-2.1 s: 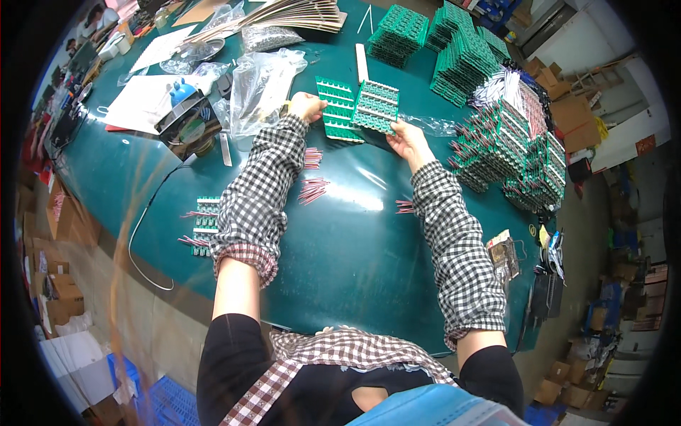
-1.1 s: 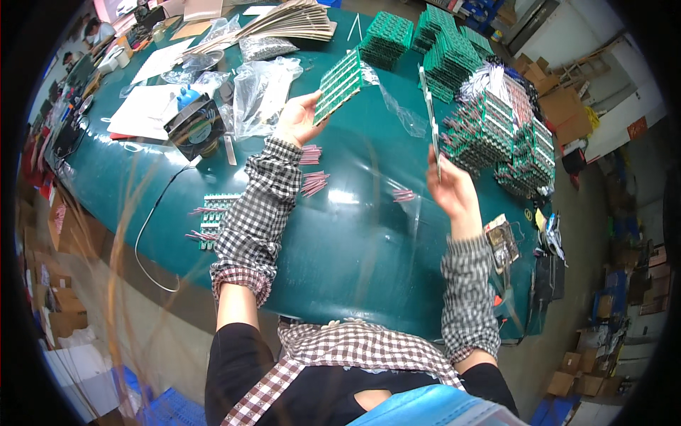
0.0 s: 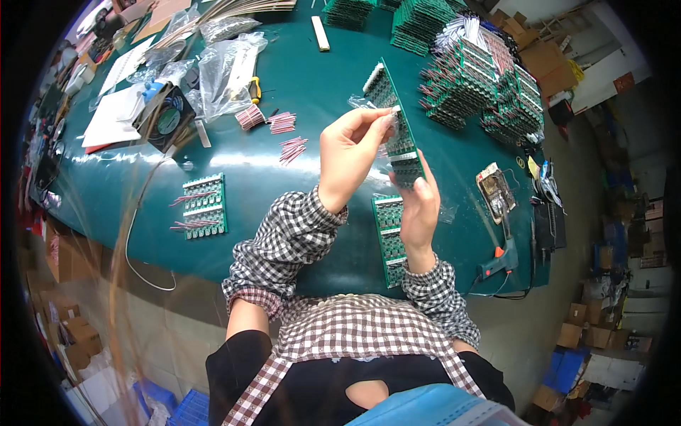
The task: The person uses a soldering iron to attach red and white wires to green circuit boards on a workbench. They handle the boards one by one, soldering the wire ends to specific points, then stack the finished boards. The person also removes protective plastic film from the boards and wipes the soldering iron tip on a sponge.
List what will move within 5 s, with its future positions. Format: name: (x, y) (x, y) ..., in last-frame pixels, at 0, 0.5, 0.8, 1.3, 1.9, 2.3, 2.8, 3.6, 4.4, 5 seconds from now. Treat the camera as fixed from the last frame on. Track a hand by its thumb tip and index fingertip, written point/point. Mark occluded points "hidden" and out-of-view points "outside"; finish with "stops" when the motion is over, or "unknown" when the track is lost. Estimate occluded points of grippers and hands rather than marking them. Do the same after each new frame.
green circuit board panel: (396, 122) (423, 125) (431, 131) (432, 135) (433, 140) (434, 143) (432, 144) (435, 131) (430, 141) (434, 144)
clear plastic film: (367, 106) (471, 167) hidden hidden hidden hidden hidden (434, 126) (424, 131) (424, 145)
left hand: (386, 120)/(390, 111) (377, 111)/(391, 108) (378, 118)/(394, 114) (380, 123)/(396, 121) (383, 127)/(397, 127) (382, 132)/(396, 132) (382, 134)/(393, 133) (421, 132)/(415, 103) (400, 114)/(392, 81) (401, 118)/(388, 77)
right hand: (421, 180)/(413, 150) (413, 200)/(417, 186) (413, 208)/(410, 203) (413, 217)/(413, 212) (412, 219)/(412, 216) (407, 222)/(406, 221) (405, 220)/(406, 219) (447, 205)/(445, 172) (471, 200)/(448, 177) (472, 192)/(448, 174)

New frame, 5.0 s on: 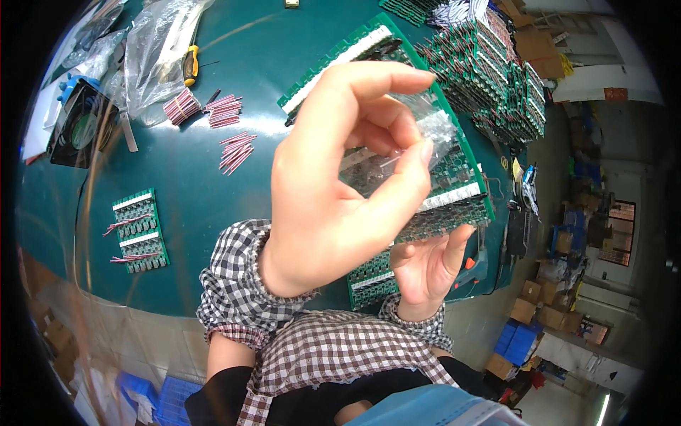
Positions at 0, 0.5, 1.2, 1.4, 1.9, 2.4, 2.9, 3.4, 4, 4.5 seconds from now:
green circuit board panel: (434, 160) (417, 161) (436, 151) (426, 158) (242, 173) (143, 204) (120, 246) (133, 238) (140, 231) (140, 230)
green circuit board panel: (372, 279) (372, 279) (372, 279) (372, 279) (372, 279) (384, 259) (414, 251) (412, 250) (403, 251) (401, 250)
clear plastic film: (410, 144) (400, 117) (417, 142) (487, 195) (354, 185) (291, 232) (246, 293) (238, 267) (238, 233) (228, 233)
left hand: (419, 149)/(411, 73) (394, 120)/(373, 60) (404, 147)/(400, 92) (401, 157)/(398, 111) (186, 183)/(197, 151) (132, 205)/(133, 184) (116, 211)/(124, 214) (122, 216)/(137, 210) (132, 211)/(145, 207) (133, 215)/(145, 213)
right hand: (472, 227)/(451, 209) (459, 245)/(435, 203) (436, 242)/(459, 232) (419, 244)/(435, 243) (394, 260)/(419, 237) (392, 271)/(405, 259) (419, 281)/(420, 285) (419, 281)/(420, 284) (414, 284)/(416, 287) (413, 284)/(414, 287)

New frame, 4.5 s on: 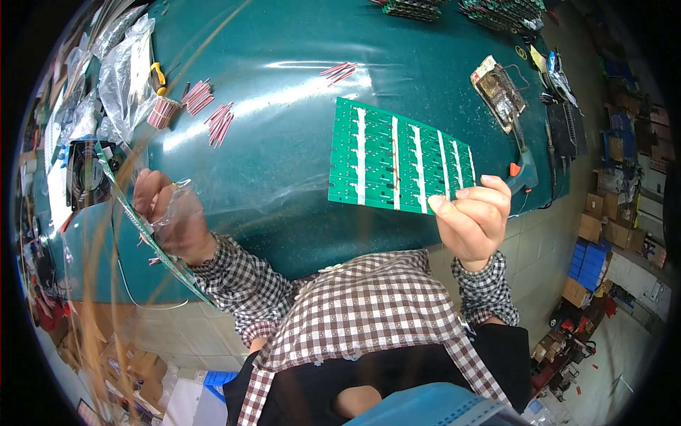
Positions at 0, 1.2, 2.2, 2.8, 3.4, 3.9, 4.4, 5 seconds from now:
green circuit board panel: (138, 222) (262, 164) (259, 185) (302, 181) (315, 189) stops
green circuit board panel: (400, 160) (435, 153) (419, 140) stops
clear plastic film: (218, 197) (325, 202) (324, 231) (379, 236) (382, 221) (375, 212) (380, 217) (381, 223)
left hand: (129, 211)/(140, 207) (200, 174)/(209, 152) (204, 199)/(202, 190) (255, 216)/(243, 213) (269, 221)/(265, 222) (278, 224)/(269, 226) (277, 223)/(268, 224) (273, 219)/(266, 216)
right hand: (436, 201)/(432, 203) (459, 163)/(458, 151) (431, 166)/(449, 138) (319, 280)/(296, 256) (328, 271)/(312, 253) (324, 277)/(316, 245) (325, 274)/(316, 245) (327, 265)/(306, 252)

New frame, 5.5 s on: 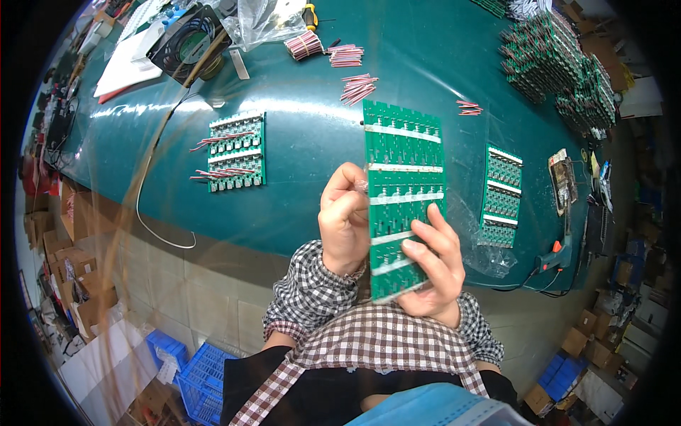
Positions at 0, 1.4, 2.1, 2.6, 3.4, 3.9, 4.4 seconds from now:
green circuit board panel: (405, 197) (430, 211) stops
clear plastic film: (476, 243) (468, 236) (462, 250) (458, 248) (472, 172) hidden hidden
left hand: (364, 195)/(363, 185) (423, 235)/(426, 223) (465, 242)/(466, 241) (463, 242)/(461, 234) (460, 212)/(469, 207) (438, 280)/(454, 280) (445, 309)/(461, 304)
right hand: (396, 277)/(409, 241) (485, 261)/(481, 241) (473, 256)/(473, 246) (465, 250)/(469, 239) (475, 178)/(473, 176) (502, 214)/(495, 213) (502, 243)/(500, 245)

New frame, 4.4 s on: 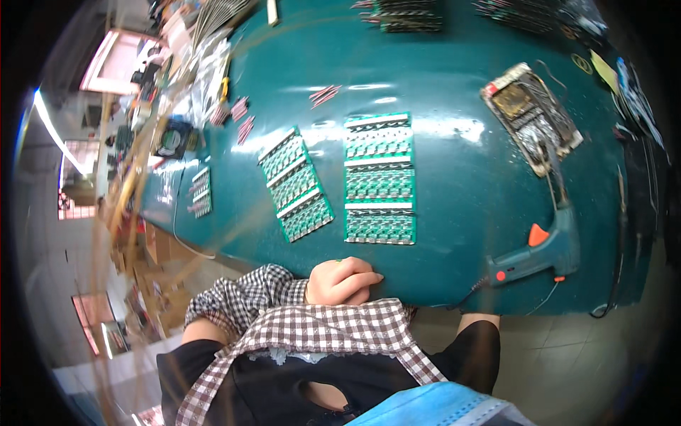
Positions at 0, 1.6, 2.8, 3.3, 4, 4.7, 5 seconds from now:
left hand: (364, 282)/(376, 276) (365, 335)/(377, 332) (385, 386)/(360, 394) (361, 394)/(367, 385) (351, 356)/(372, 340) outside unknown
right hand: (525, 216)/(529, 219) (516, 316)/(520, 307) unknown

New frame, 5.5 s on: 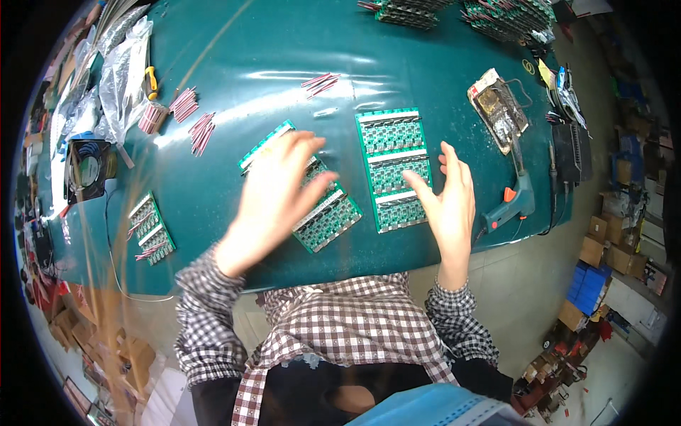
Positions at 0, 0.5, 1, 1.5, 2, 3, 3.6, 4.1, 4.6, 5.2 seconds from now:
green circuit board panel: (309, 192) (300, 181) (297, 179) (294, 179) (287, 190) stops
green circuit board panel: (395, 168) (415, 162) (404, 155) (397, 155) (342, 141) (248, 188) stops
left hand: (326, 175)/(318, 136) (337, 222)/(350, 178) (334, 216)/(337, 178) (331, 214)/(330, 179) (279, 184)/(267, 129) (228, 154)/(290, 126) (235, 151)/(294, 131) unknown
right hand: (408, 176)/(445, 147) (419, 170)/(426, 152) (412, 175)/(424, 141) (404, 183)/(419, 145) (347, 183)/(370, 149) (269, 252)/(248, 207) (309, 203)/(308, 169) (326, 205)/(328, 176) (330, 207)/(330, 179) (332, 209)/(332, 181)

